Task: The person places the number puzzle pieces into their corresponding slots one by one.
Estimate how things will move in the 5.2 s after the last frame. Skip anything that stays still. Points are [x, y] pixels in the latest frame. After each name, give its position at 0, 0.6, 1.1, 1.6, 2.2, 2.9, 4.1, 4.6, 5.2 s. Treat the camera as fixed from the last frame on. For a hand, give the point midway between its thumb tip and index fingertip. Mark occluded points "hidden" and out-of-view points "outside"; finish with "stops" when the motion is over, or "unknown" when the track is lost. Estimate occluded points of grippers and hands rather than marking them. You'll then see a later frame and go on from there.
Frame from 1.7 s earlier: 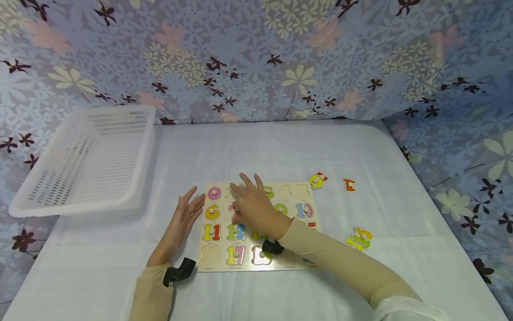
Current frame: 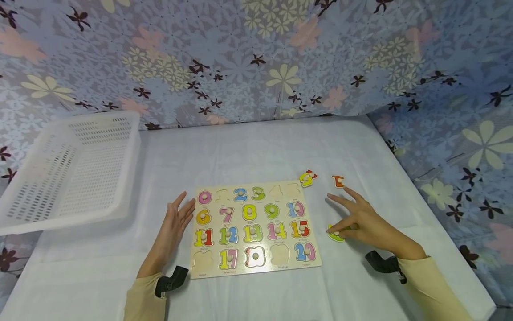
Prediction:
yellow-green number 19 puzzle piece: [336, 234] [328, 217] [325, 215] [285, 242] [280, 252] stops
yellow number 5 puzzle piece: [305, 179] [305, 179] [305, 179] [305, 179] [305, 179] [305, 179] [311, 180] [294, 183] [281, 187]
right hand: [338, 232] [334, 221] [329, 217] [291, 245] [285, 255] [344, 189] [320, 185] [300, 183] [285, 188]

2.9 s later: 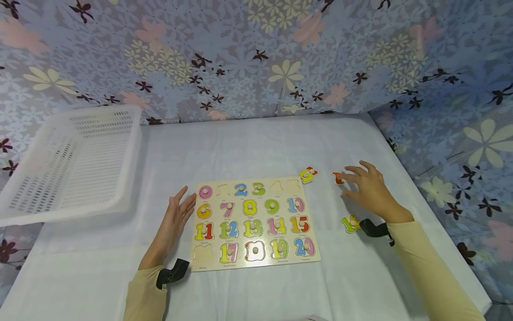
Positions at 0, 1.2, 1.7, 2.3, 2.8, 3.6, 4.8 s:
yellow number 5 puzzle piece: [306, 176] [312, 176] [295, 179] [281, 183] [291, 186] stops
right hand: [344, 186] [320, 181] [300, 180] [286, 184] [296, 187] [344, 172] [319, 168]

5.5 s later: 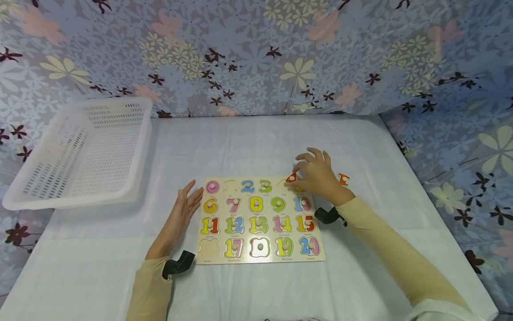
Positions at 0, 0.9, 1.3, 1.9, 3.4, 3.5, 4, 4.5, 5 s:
red number 4 puzzle piece: [292, 178] [283, 185] stops
green-yellow number 16 puzzle piece: [357, 226] [357, 226] [357, 226] [359, 226] [207, 249] stops
right hand: [299, 179] [307, 184] [355, 215] [361, 226] [214, 251] [215, 251] [245, 214] [347, 178] [349, 185]

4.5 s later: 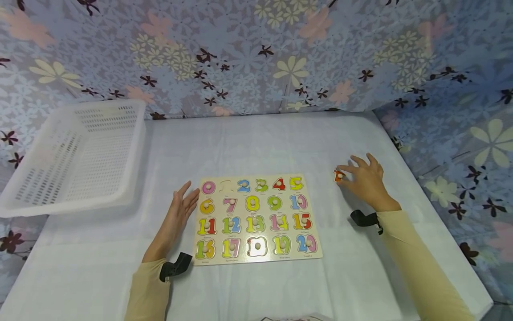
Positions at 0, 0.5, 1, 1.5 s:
orange number 1 puzzle piece: [338, 177] [334, 186] [332, 187] hidden
right hand: [342, 175] [344, 183] [336, 186] unknown

